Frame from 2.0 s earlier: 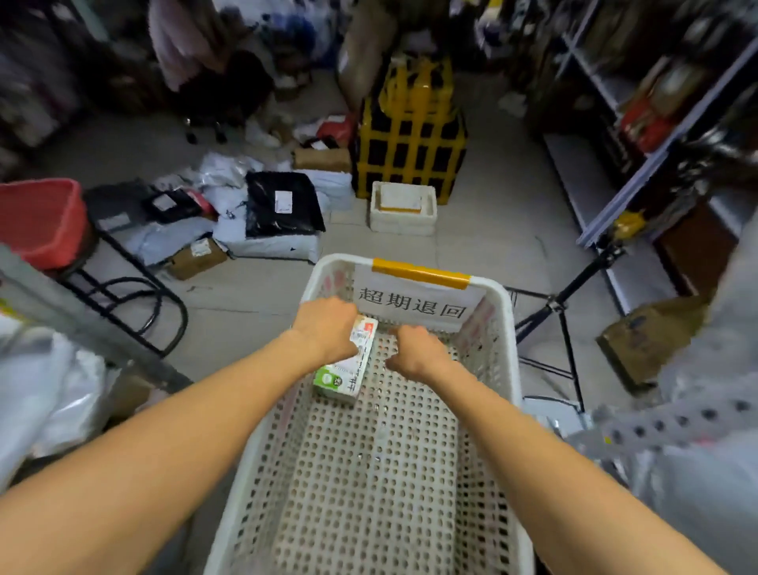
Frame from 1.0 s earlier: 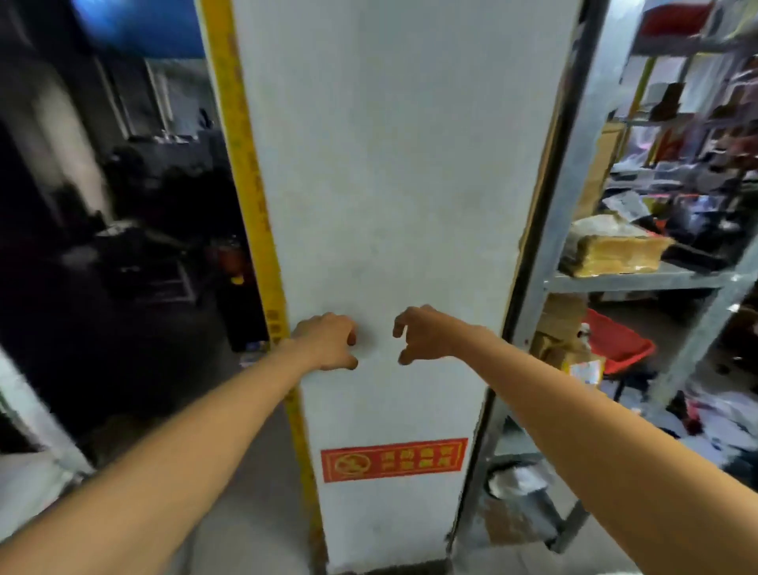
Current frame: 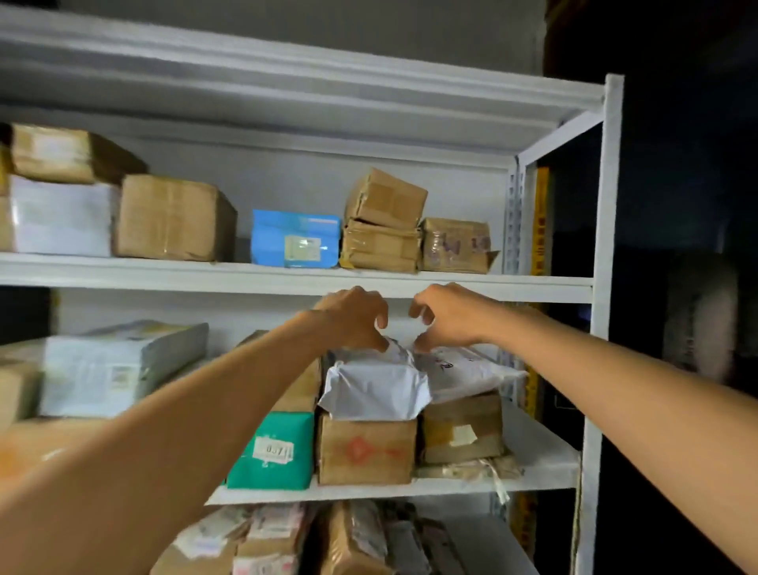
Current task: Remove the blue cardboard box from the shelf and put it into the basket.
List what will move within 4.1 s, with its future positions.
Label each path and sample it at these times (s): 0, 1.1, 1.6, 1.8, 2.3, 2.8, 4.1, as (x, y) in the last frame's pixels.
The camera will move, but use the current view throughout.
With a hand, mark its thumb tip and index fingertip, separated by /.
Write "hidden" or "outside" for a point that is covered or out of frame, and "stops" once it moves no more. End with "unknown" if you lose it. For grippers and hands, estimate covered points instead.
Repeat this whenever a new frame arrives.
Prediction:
blue cardboard box: (295, 239) (295, 239) (294, 240) (291, 233) (287, 189) (275, 173) (274, 147)
left hand: (388, 346)/(386, 327) (258, 243)/(250, 219) (268, 243)/(263, 213) (271, 217)/(252, 217) (252, 228)/(226, 199) (246, 229)/(218, 181) (210, 112)/(214, 130)
right hand: (409, 350)/(408, 312) (315, 251)/(325, 226) (317, 236)/(323, 232) (303, 224)/(333, 218) (292, 227)/(325, 199) (278, 214)/(304, 185) (294, 83)/(316, 128)

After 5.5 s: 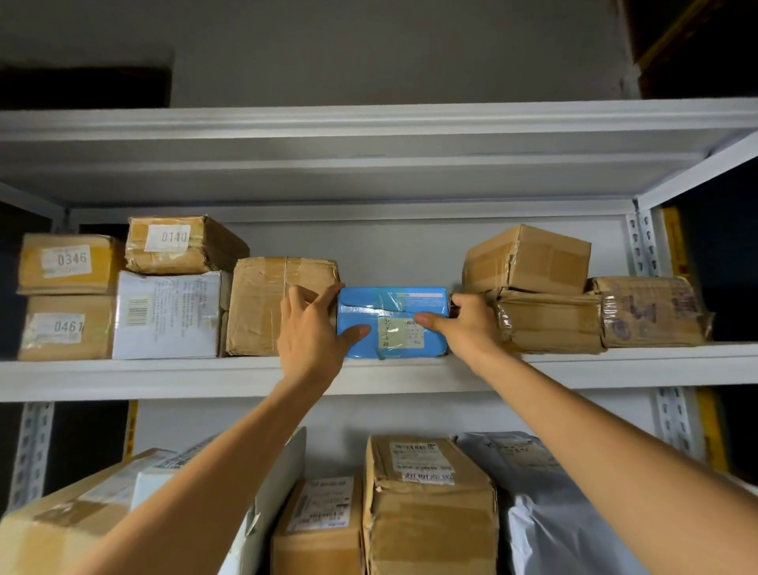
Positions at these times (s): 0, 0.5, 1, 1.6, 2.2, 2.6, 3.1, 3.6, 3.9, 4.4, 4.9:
small plain brown box with white label: (527, 261) (527, 261) (527, 261) (527, 261) (538, 264) (553, 192) (569, 197) outside hidden hidden hidden
left hand: (366, 320)/(337, 280) (392, 315)/(380, 282) (489, 327)/(471, 300) (520, 302)/(491, 288) (526, 241)/(508, 245) (536, 229)/(494, 206) (539, 246)/(516, 204) (744, 276)/(694, 224) outside unknown
right hand: (414, 313)/(425, 309) (446, 328)/(451, 292) (561, 319)/(564, 286) (610, 307)/(609, 292) (586, 251)/(575, 246) (574, 233)/(592, 211) (587, 253)/(607, 191) outside unknown

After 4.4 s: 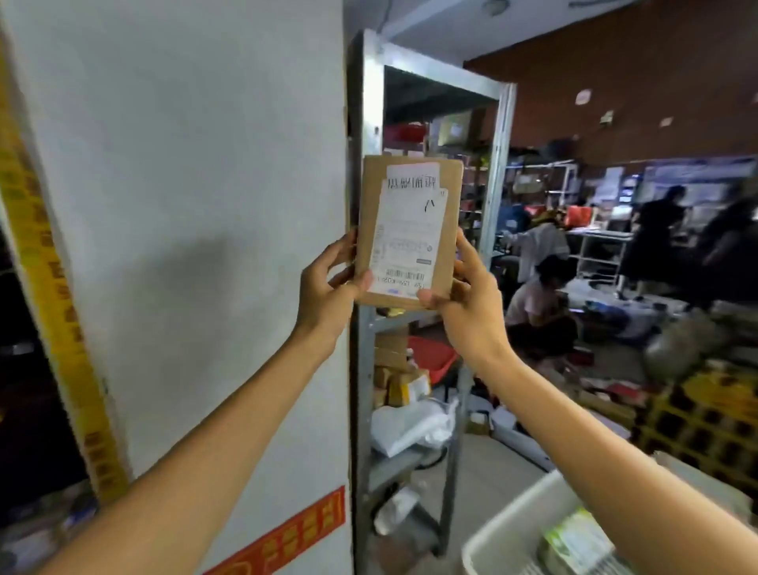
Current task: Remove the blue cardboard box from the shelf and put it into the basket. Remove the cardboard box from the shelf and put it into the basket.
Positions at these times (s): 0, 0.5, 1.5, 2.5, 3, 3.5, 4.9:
small plain brown box with white label: (409, 232) (592, 362) (639, 528) (633, 574) outside outside hidden
left hand: (369, 277)/(356, 229) (551, 385)/(548, 352) (608, 524)/(611, 504) (598, 534)/(604, 531) (602, 472)/(601, 466) (445, 368)/(440, 360) unknown
right hand: (427, 298)/(451, 231) (599, 414)/(637, 367) (635, 535)/(665, 529) outside (622, 483)/(637, 477) (467, 373)/(478, 366) unknown

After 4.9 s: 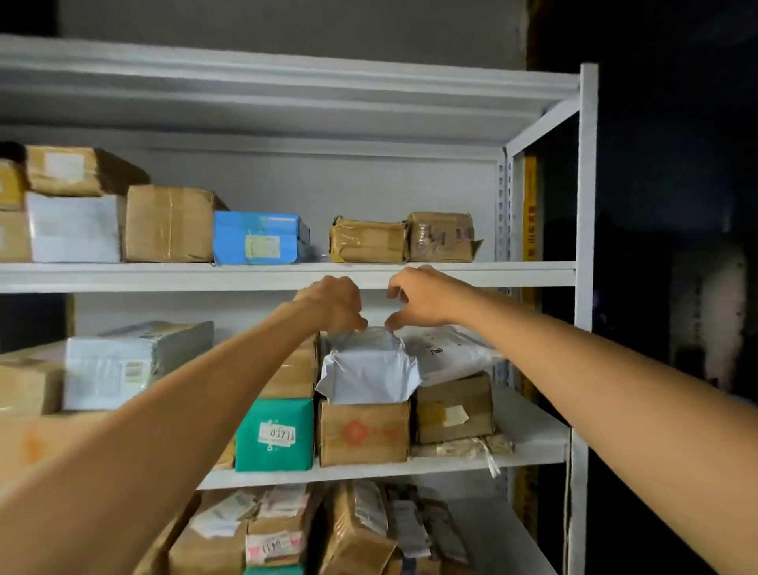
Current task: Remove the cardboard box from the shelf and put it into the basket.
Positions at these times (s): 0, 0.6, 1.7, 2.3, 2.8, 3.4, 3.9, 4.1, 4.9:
worn brown box with yellow tape: (368, 241) (368, 241) (366, 241) (368, 225) (364, 228) (375, 223) (601, 204) outside hidden
left hand: (366, 322)/(357, 310) (338, 254)/(325, 240) (348, 217)/(334, 221) (353, 245)/(334, 217) (349, 262)/(327, 225) (361, 280)/(344, 229) (565, 315)/(540, 224) outside unknown
right hand: (383, 325)/(388, 293) (378, 250)/(391, 239) (380, 221)/(411, 218) (375, 252)/(396, 233) (372, 267)/(395, 226) (387, 278)/(422, 210) (598, 292)/(722, 149) unknown

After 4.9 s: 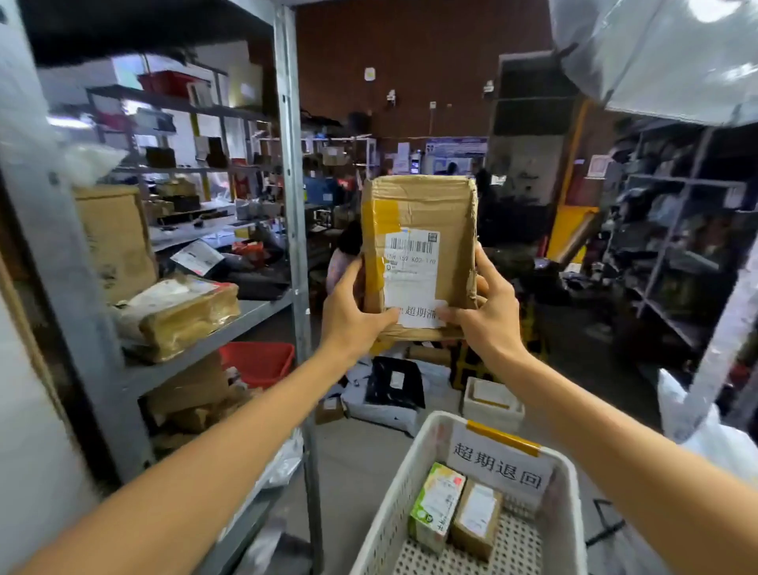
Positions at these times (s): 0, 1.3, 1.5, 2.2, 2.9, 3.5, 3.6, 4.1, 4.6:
worn brown box with yellow tape: (420, 258) (453, 555) outside (422, 568) outside outside outside hidden hidden
left hand: (401, 311)/(370, 259) outside/(431, 554) outside outside/(418, 572) (432, 508)/(432, 502) (294, 404)/(290, 392) (219, 431)/(214, 416) unknown
right hand: (438, 317)/(470, 239) outside/(488, 559) outside outside (435, 508)/(443, 504) (311, 404)/(320, 402) (242, 421)/(240, 414) unknown

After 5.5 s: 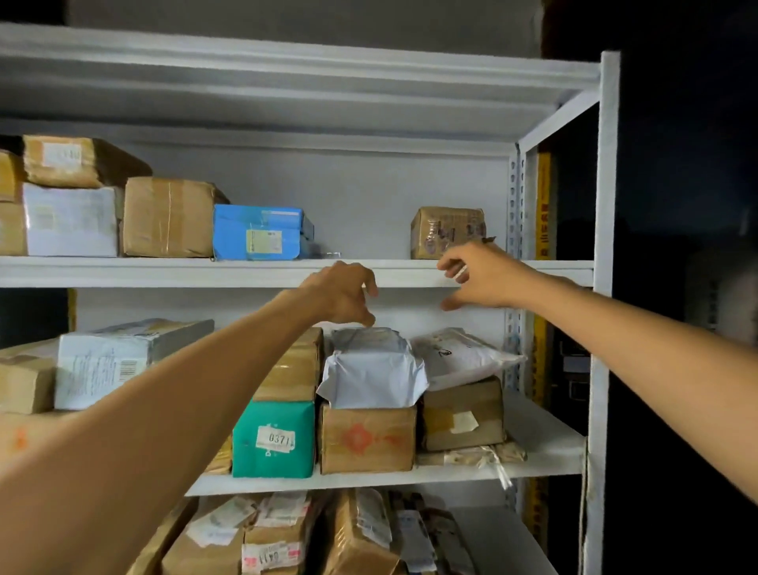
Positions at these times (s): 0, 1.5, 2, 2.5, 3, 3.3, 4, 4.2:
brown box with purple print and handwritten label: (449, 232) (451, 235) (448, 212) (448, 205) (477, 207) (673, 256) hidden hidden
left hand: (375, 322)/(376, 294) (437, 206)/(430, 229) (432, 222)/(411, 212) (432, 233)/(414, 205) (475, 260)/(457, 215) (629, 343)/(607, 252) unknown
right hand: (438, 307)/(435, 264) (461, 209)/(465, 219) (458, 222)/(459, 211) (458, 236)/(466, 200) (500, 257)/(516, 194) (690, 339)/(757, 224) unknown

